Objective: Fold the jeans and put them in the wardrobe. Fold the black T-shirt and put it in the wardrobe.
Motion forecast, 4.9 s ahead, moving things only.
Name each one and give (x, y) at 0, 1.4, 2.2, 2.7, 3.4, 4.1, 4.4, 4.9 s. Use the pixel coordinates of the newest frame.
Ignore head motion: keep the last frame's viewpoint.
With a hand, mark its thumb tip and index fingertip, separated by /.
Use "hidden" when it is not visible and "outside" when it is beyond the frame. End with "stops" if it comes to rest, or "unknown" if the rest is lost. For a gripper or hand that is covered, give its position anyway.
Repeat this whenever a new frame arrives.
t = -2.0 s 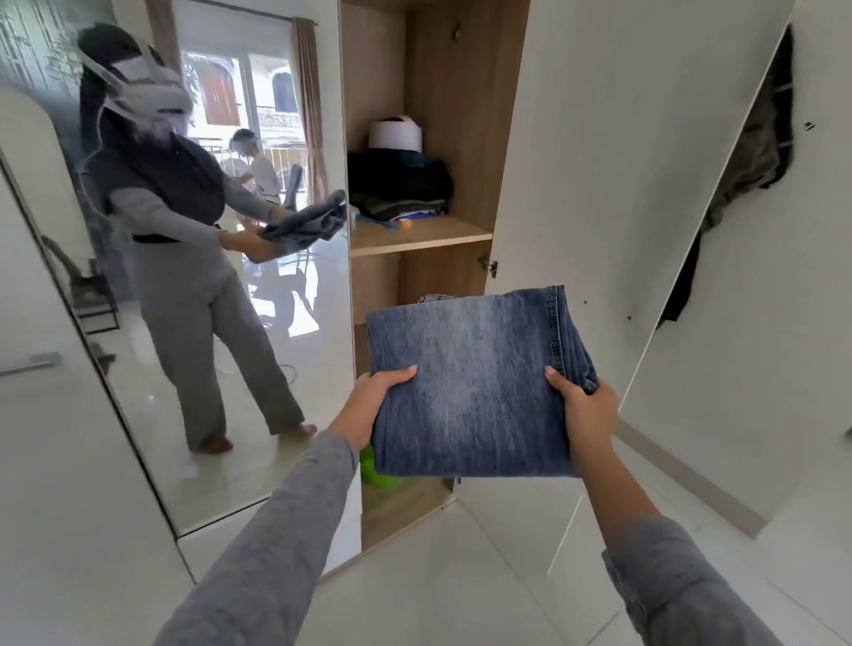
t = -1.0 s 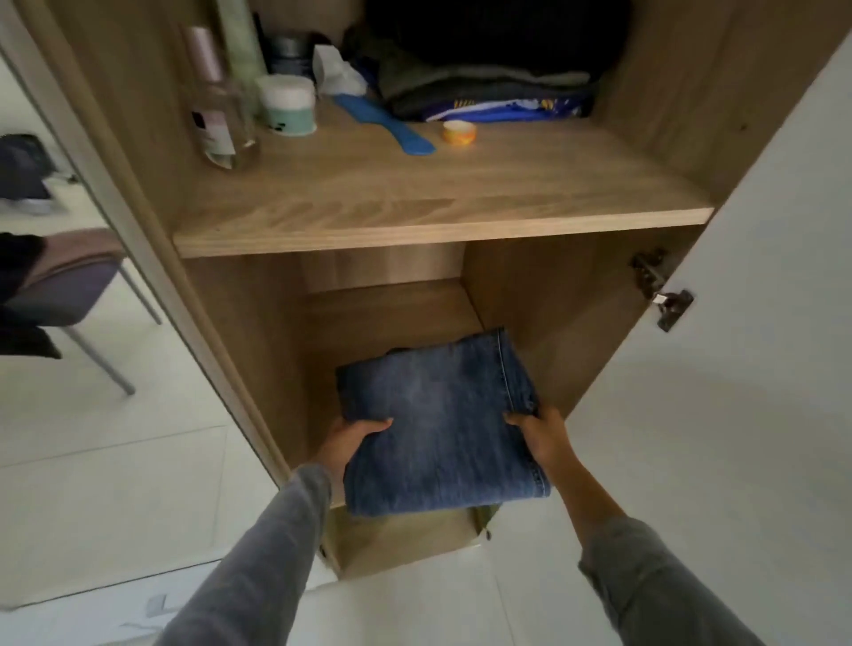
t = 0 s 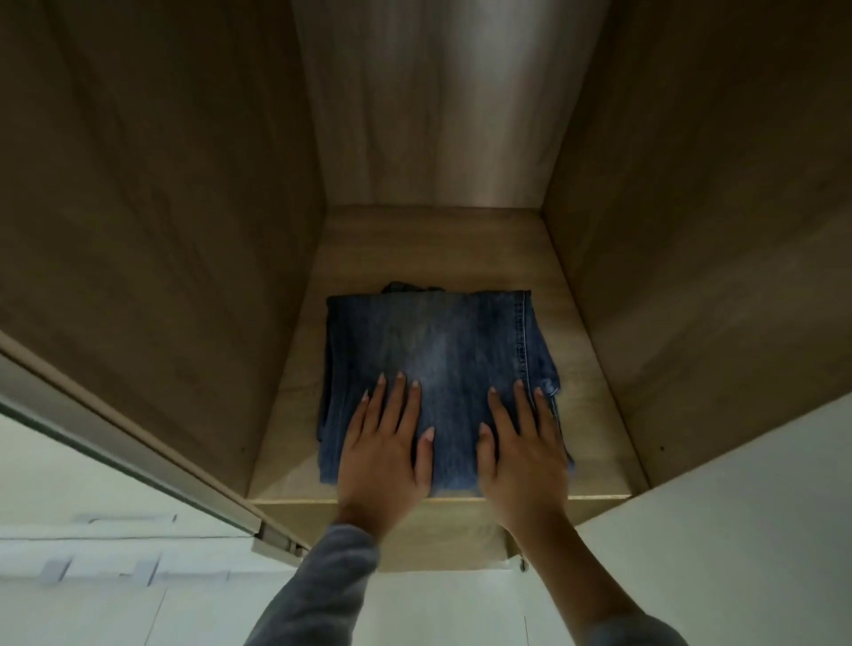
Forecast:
folded blue jeans: (439, 386) (422, 244) (420, 243) (420, 243) (420, 243) hidden hidden hidden
left hand: (426, 428)/(412, 390) (415, 260)/(406, 236) (408, 329)/(396, 296) (392, 531)/(384, 485) unknown
right hand: (488, 419)/(492, 405) (455, 256)/(464, 240) (457, 328)/(466, 299) (493, 535)/(481, 475) unknown

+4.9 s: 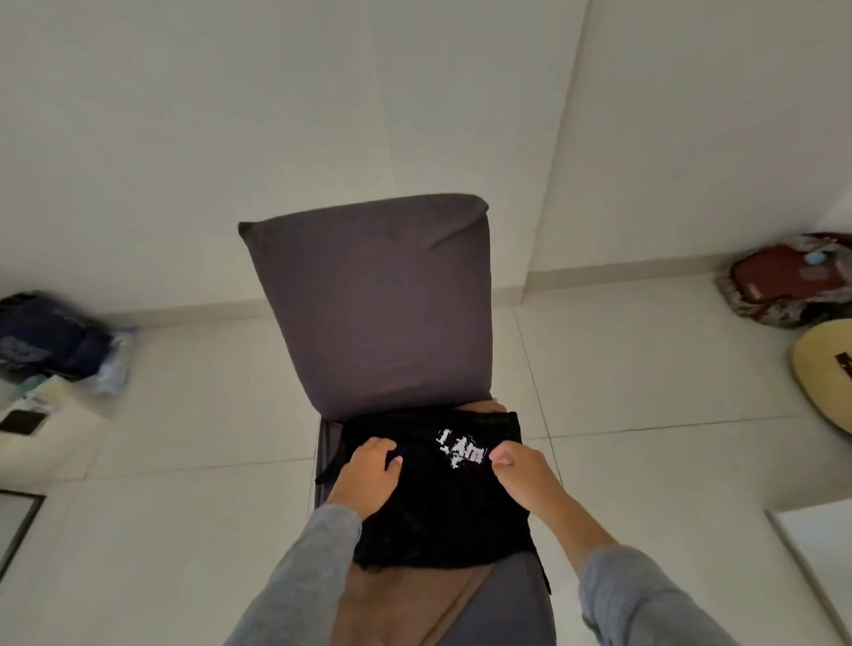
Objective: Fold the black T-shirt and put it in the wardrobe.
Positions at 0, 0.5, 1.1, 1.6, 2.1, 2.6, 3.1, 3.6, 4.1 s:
black T-shirt with cat print: (433, 495) (444, 500) (445, 504) (424, 512) (322, 490) (64, 639) (56, 581) outside hidden
left hand: (399, 455)/(394, 442) (444, 426)/(446, 405) (453, 444)/(448, 427) (420, 466)/(412, 461) (284, 318)/(311, 334) unknown
right hand: (503, 464)/(489, 461) (481, 442)/(483, 417) (491, 452)/(485, 435) (467, 456)/(467, 446) (404, 273)/(396, 233) outside unknown

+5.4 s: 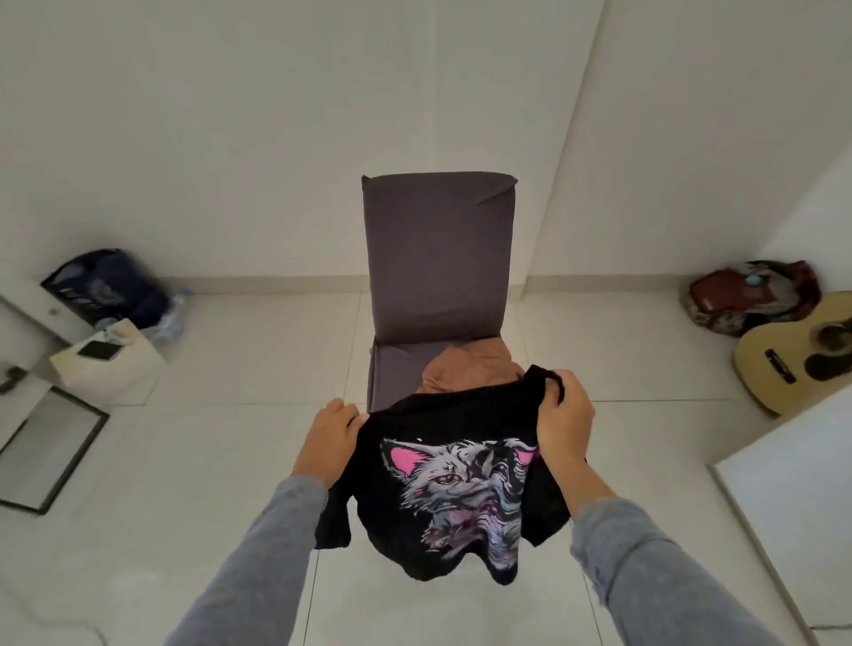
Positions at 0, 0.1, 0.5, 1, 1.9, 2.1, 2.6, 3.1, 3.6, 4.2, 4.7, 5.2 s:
black T-shirt with cat print: (453, 480) (453, 445) (457, 386) (453, 384) (447, 399) (448, 401) (442, 409) (440, 412) (440, 413) (427, 403) (428, 393) (459, 393)
left hand: (362, 413)/(357, 432) (356, 395)/(356, 410) (365, 324)/(369, 339) (381, 335)/(380, 347) (413, 375)/(419, 365) (412, 375)/(418, 366) (393, 379)/(401, 370) (371, 385)/(375, 384) (364, 393)/(370, 396) (359, 367)/(366, 369) (388, 338)/(393, 338) (466, 334)/(476, 335)
right hand: (555, 379)/(548, 377) (546, 358)/(544, 356) (524, 305)/(529, 313) (501, 327)/(506, 332) (497, 366)/(514, 367) (471, 395)/(491, 397) (411, 445)/(434, 465) (380, 482)/(380, 490) (397, 496)/(394, 505) (386, 503)/(376, 498) (388, 495)/(401, 515) (474, 469)/(501, 489)

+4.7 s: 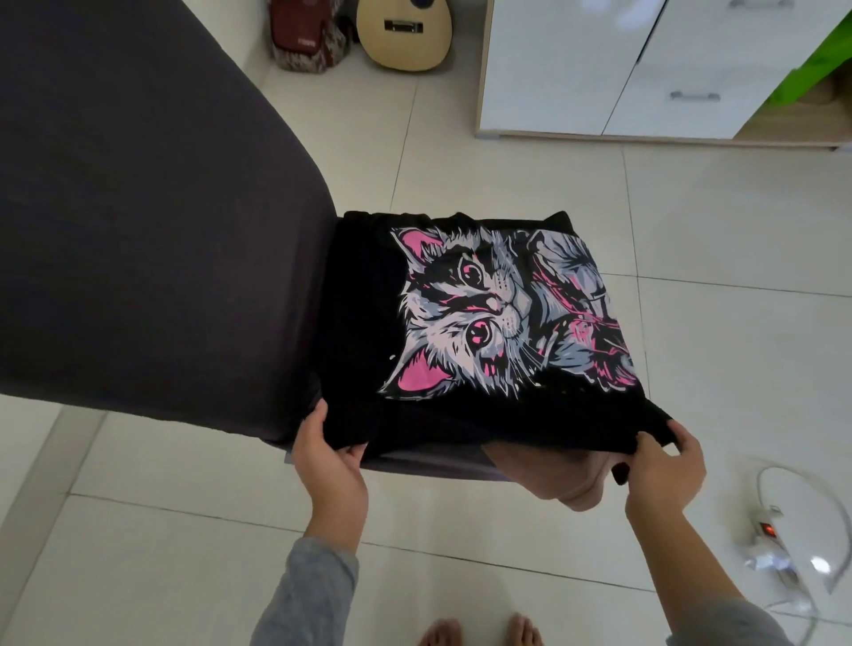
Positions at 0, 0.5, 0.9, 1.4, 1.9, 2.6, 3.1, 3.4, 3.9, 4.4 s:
black T-shirt with cat print: (479, 336) (479, 285) (465, 296) (464, 290) (466, 289) (465, 289) (468, 286) (470, 286) (477, 262) (517, 94)
left hand: (327, 402)/(332, 389) (371, 233)/(370, 221) (364, 391)/(357, 394) (348, 339)/(353, 332) (375, 342)/(378, 347) (426, 332)/(417, 348) (502, 342)/(507, 351) (460, 352)/(465, 350) (401, 312)/(410, 316) (343, 79)/(346, 66)
right hand: (645, 438)/(670, 419) (609, 292)/(643, 259) (593, 356)/(597, 364) (587, 341)/(586, 353) (591, 344)/(584, 346) (575, 334)/(575, 340) (568, 326)/(561, 335) (583, 320)/(575, 344) (614, 286)/(594, 298) (679, 79)/(665, 118)

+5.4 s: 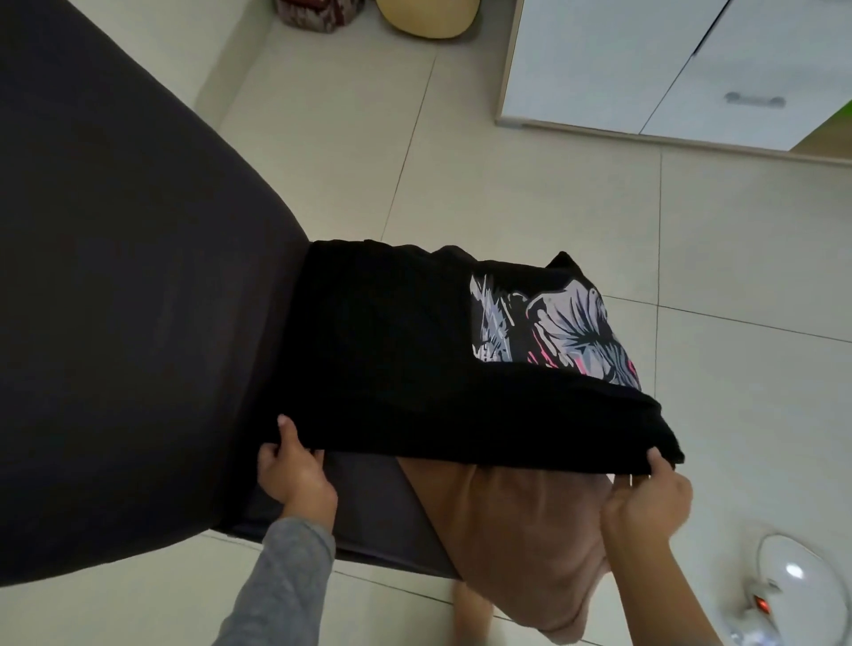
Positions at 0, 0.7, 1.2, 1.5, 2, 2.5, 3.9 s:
black T-shirt with cat print: (459, 362) (450, 357) (430, 351) (427, 350) (430, 349) (432, 351) (453, 331)
left hand: (287, 415)/(300, 424) (344, 431)/(317, 390) (329, 408)/(311, 357) (356, 304)/(362, 258) (388, 313)/(392, 298) (378, 380)/(361, 382) (462, 245)/(462, 238)
right hand: (643, 452)/(647, 465) (558, 411)/(558, 385) (448, 288)/(464, 265) (447, 280)/(452, 258) (440, 318)/(430, 311) (444, 369)/(437, 351) (511, 235)/(509, 240)

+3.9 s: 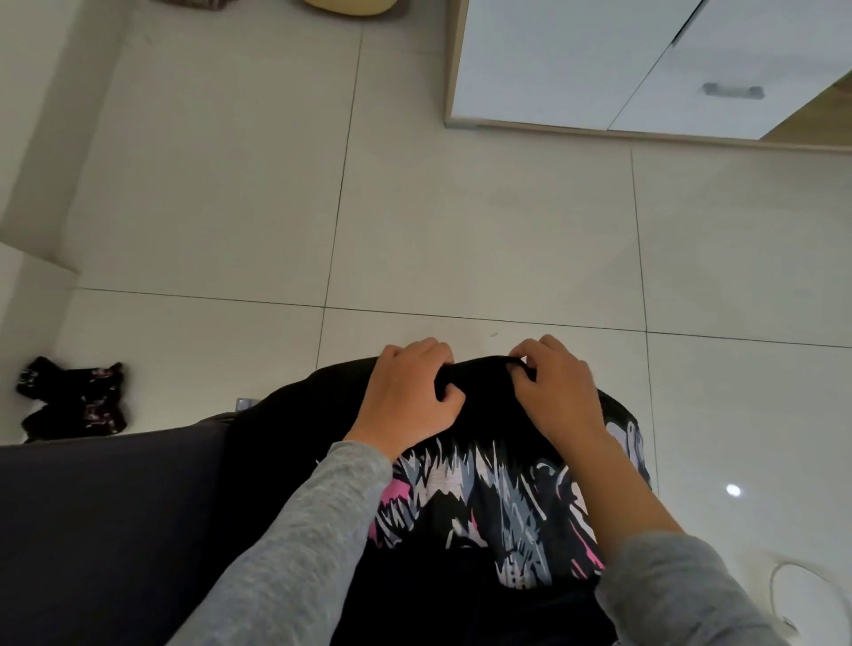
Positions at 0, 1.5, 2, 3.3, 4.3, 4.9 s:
black T-shirt with cat print: (459, 526) (475, 568) (473, 566) (481, 623) outside outside
left hand: (451, 383)/(450, 371) (348, 368)/(330, 404) (316, 390)/(307, 398) (285, 634)/(306, 618) outside outside
right hand: (514, 357)/(511, 359) (620, 424)/(639, 465) (647, 456)/(631, 443) (663, 598)/(642, 568) outside outside

